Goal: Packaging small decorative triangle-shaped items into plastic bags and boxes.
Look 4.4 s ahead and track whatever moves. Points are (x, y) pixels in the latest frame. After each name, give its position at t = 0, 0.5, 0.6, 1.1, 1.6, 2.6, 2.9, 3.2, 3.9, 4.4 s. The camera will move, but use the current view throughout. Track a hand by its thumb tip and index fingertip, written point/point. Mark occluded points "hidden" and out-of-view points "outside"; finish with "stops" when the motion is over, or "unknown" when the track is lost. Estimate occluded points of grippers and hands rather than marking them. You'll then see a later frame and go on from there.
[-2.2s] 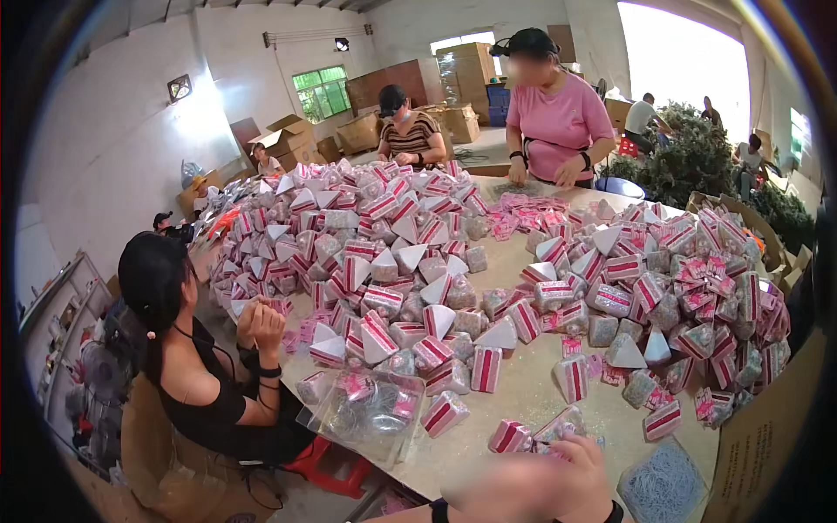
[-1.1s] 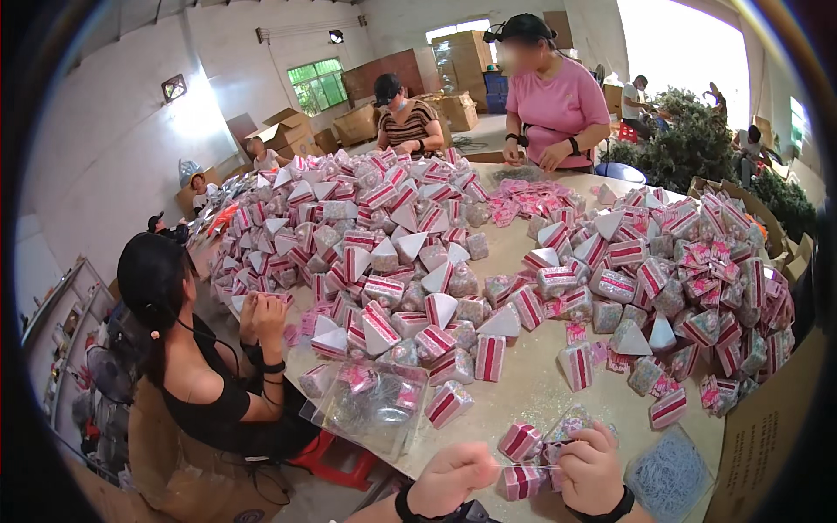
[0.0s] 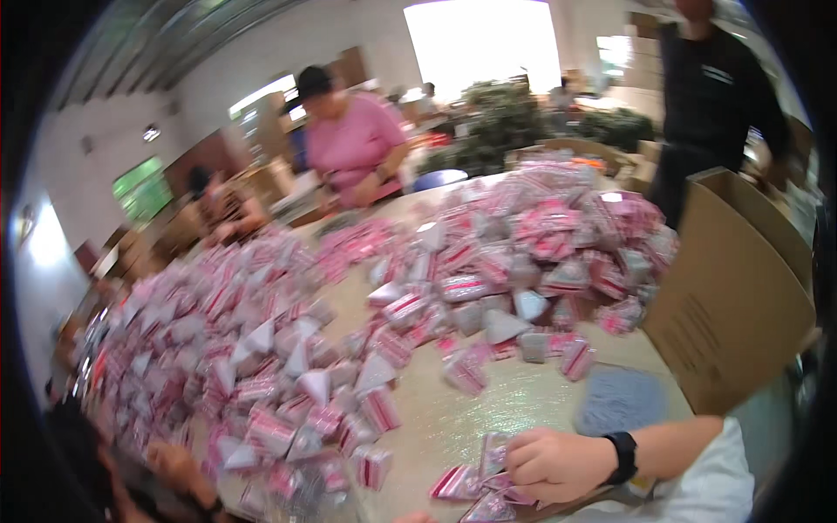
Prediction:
tied bunch of cake-slice ornaments: (487, 484) (546, 311) (551, 226) (573, 208) (557, 231) stops
bunch of tagged cake-slice ornaments: (464, 370) (464, 370) (464, 370) (464, 370) (464, 370) (464, 370) (444, 408) (437, 459) (410, 474) (403, 473)
glittery cake-slice ornament: hidden hidden hidden hidden hidden (483, 341) (497, 354) (520, 391) stops
left hand: (437, 520)/outside (445, 514)/(446, 514) (445, 513)/(447, 512) (452, 502)/(448, 496) (457, 500)/(449, 501) (468, 489)/(463, 489) (474, 492)/(470, 491) (492, 484)/(485, 457) (472, 484)/(463, 465) (458, 499)/(454, 478)
right hand: (517, 494)/(532, 485) (565, 199)/(568, 202) (573, 117)/(578, 131) (588, 173)/(590, 171) (569, 217)/(568, 203) (484, 358)/(474, 340) (493, 425)/(484, 403) (498, 485)/(487, 469) (520, 480)/(507, 462) (530, 462)/(523, 450)

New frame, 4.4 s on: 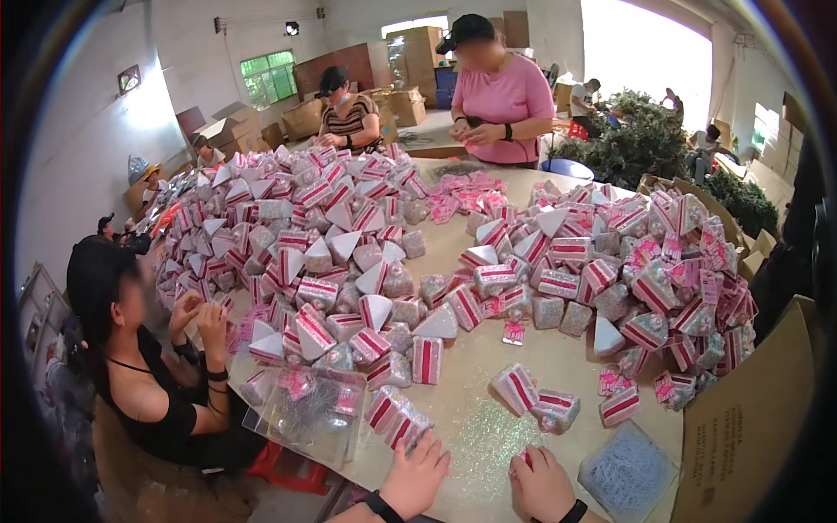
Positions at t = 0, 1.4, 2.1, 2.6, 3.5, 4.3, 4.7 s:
bunch of tagged cake-slice ornaments: (409, 429) (411, 426) (514, 460) (557, 457) (502, 481) (454, 480) (450, 479)
glittery cake-slice ornament: (556, 409) (551, 429) (556, 454) (573, 468) (516, 454) (489, 468) (489, 468)
glittery cake-slice ornament: (620, 405) (620, 405) (620, 405) (620, 405) hidden (607, 393) (620, 400)
left hand: (440, 477)/(449, 456) (453, 472)/(469, 449) (495, 469)/(513, 432) (540, 446)/(546, 435) (472, 475)/(481, 461) (425, 463)/(425, 453) (425, 463)/(422, 453)
right hand: (521, 478)/(523, 463) (574, 468)/(569, 462) (569, 475)/(566, 472) (573, 480)/(563, 475) (541, 451)/(548, 441) (557, 416)/(556, 416) (569, 414)/(566, 403)

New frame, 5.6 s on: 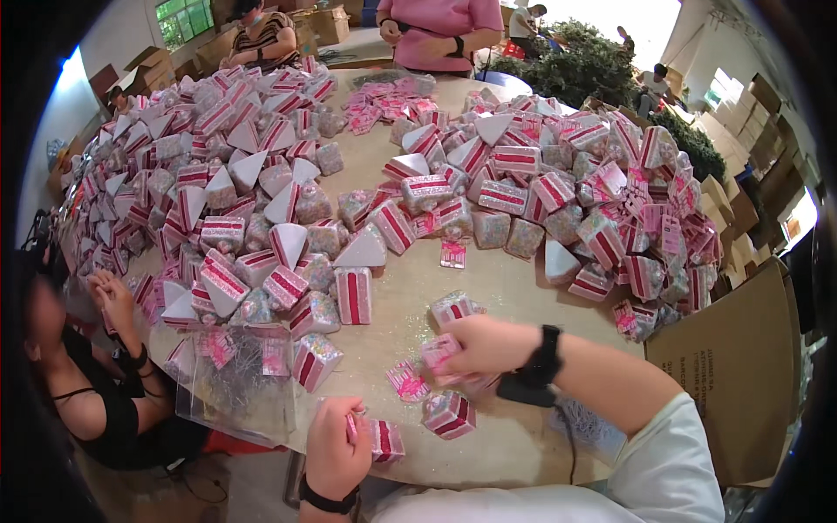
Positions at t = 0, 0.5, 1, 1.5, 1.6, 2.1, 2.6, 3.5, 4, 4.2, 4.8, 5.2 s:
bunch of tagged cake-slice ornaments: (379, 441) (388, 437) (397, 439) (428, 417) (447, 429) (438, 409) (436, 420) (432, 424) (442, 424) (447, 420) (453, 423) (458, 431)
glittery cake-slice ornament: (449, 414) (449, 414) (448, 439) (476, 449) (480, 448) (509, 494) hidden hidden hidden hidden hidden hidden
glittery cake-slice ornament: (473, 373) (476, 348) (476, 348) (441, 379) hidden hidden hidden hidden hidden hidden hidden hidden
left hand: (363, 423)/(356, 402) (384, 431)/(382, 408) (389, 435)/(378, 412) (446, 435)/(438, 381) (435, 425)/(431, 377) (426, 418)/(425, 393) (450, 433)/(428, 353) (482, 445)/(430, 353) (468, 437)/(437, 358) (465, 439)/(453, 364) (457, 425)/(454, 390) (456, 436)/(456, 395)
right hand: (447, 377)/(452, 365) (411, 387)/(403, 377) (439, 405)/(428, 395) (457, 419)/(452, 404) (473, 406)/(474, 395) (528, 481)/(514, 474) (460, 417)/(450, 402) (464, 433)/(466, 406) (478, 433)/(483, 422) (478, 436)/(480, 426) (477, 452)/(481, 442) (479, 448)/(480, 437)

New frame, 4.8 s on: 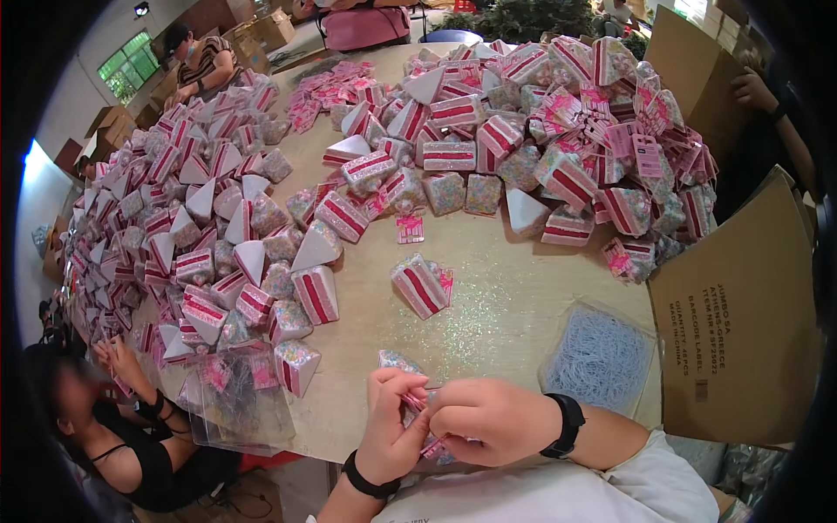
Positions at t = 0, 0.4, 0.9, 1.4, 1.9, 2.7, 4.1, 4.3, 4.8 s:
bunch of tagged cake-slice ornaments: (418, 412) (424, 420) (425, 421) (426, 424) (436, 425) (454, 407) (456, 403) (459, 407) (455, 397)
left hand: (431, 411)/(417, 376) (427, 425)/(417, 382) (419, 420)/(420, 383) (391, 430)/(391, 402) (433, 447)/(421, 381) (453, 438)/(440, 374) (454, 423)/(469, 403) (457, 425)/(470, 403) (446, 419)/(455, 399)
right hand: (446, 441)/(445, 431) (449, 436)/(443, 426) (443, 439)/(433, 435) (451, 423)/(446, 416) (450, 404)/(447, 390) (446, 420)/(448, 404) (462, 417)/(458, 402) (459, 416)/(454, 401) (452, 417)/(442, 401)

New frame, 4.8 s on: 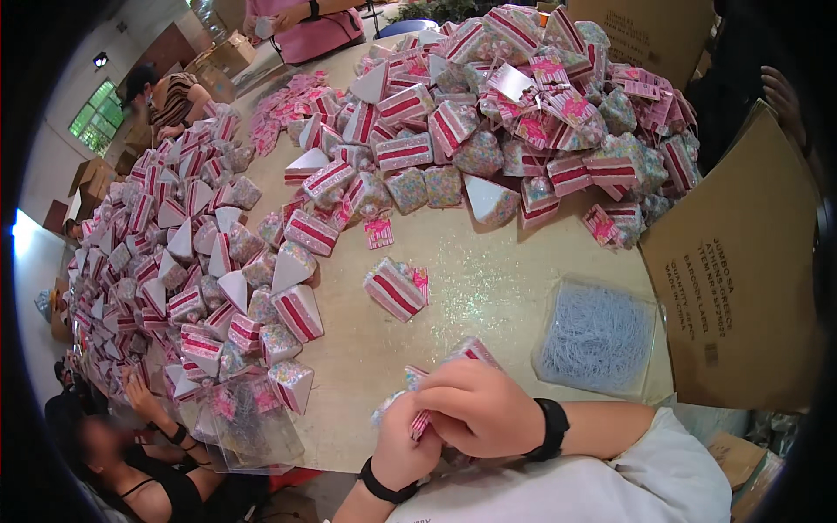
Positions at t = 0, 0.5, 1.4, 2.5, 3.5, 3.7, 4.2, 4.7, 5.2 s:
bunch of tagged cake-slice ornaments: (438, 399) (412, 412) (341, 406) (406, 429) (368, 406) (372, 407) (393, 405) (416, 419) (423, 424)
glittery cake-slice ornament: (395, 289) (398, 286) (366, 423) hidden hidden hidden hidden hidden hidden
glittery cake-slice ornament: (366, 195) (366, 195) (366, 195) (361, 197) (392, 313) (389, 375) hidden hidden hidden
left hand: (437, 420)/(442, 400) (392, 425)/(398, 427) (383, 431)/(358, 400) (392, 420)/(403, 413) (391, 426)/(363, 407) (444, 436)/(388, 390) (448, 428)/(404, 373) (450, 449)/(441, 388) (434, 426)/(429, 371)
right hand: (435, 420)/(419, 406) (428, 280)/(435, 266) (404, 434)/(389, 424) (375, 274)/(371, 258) (420, 370)/(429, 368) (416, 422)/(415, 425) (416, 401)/(408, 391) (421, 411)/(400, 389) (426, 399)/(401, 370)

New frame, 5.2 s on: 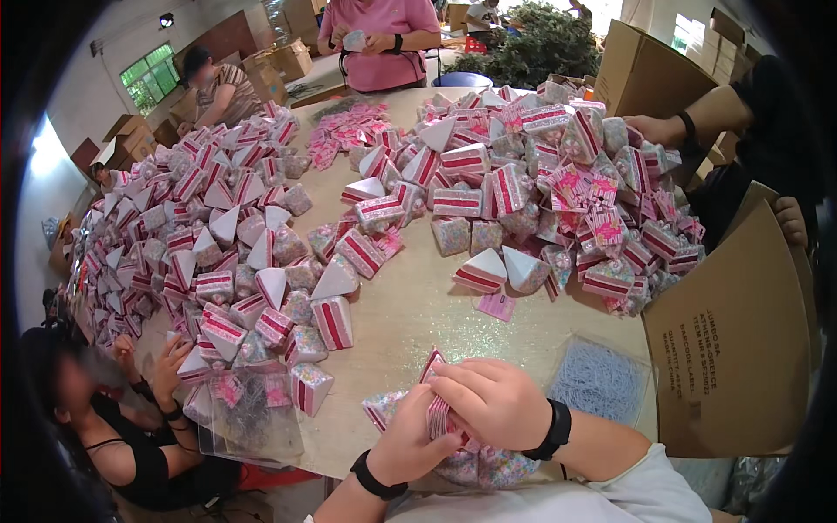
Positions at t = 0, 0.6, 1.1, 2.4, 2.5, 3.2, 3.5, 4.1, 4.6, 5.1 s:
bunch of tagged cake-slice ornaments: (447, 431) (450, 429) (450, 426) (447, 427) (447, 427) (452, 420) (468, 422) (463, 429) (462, 431) (474, 427)
thin pale blue string: hidden hidden hidden hidden hidden hidden hidden (592, 370) (617, 364) (565, 365)
left hand: (460, 432)/(456, 390) (464, 429)/(463, 404) (450, 422)/(461, 401) (449, 423)/(453, 401) (449, 422)/(453, 401) (476, 442)/(479, 425) (473, 426)/(480, 418) (445, 425)/(450, 424) (450, 426)/(454, 425) (475, 434)/(484, 431)
right hand: (455, 410)/(440, 381) (456, 410)/(448, 391) (467, 425)/(456, 401) (462, 434)/(459, 413) (463, 434)/(459, 413) (481, 429)/(481, 413) (497, 432)/(501, 413) (591, 375)/(597, 372) (626, 355)/(617, 358) (575, 359)/(566, 360)

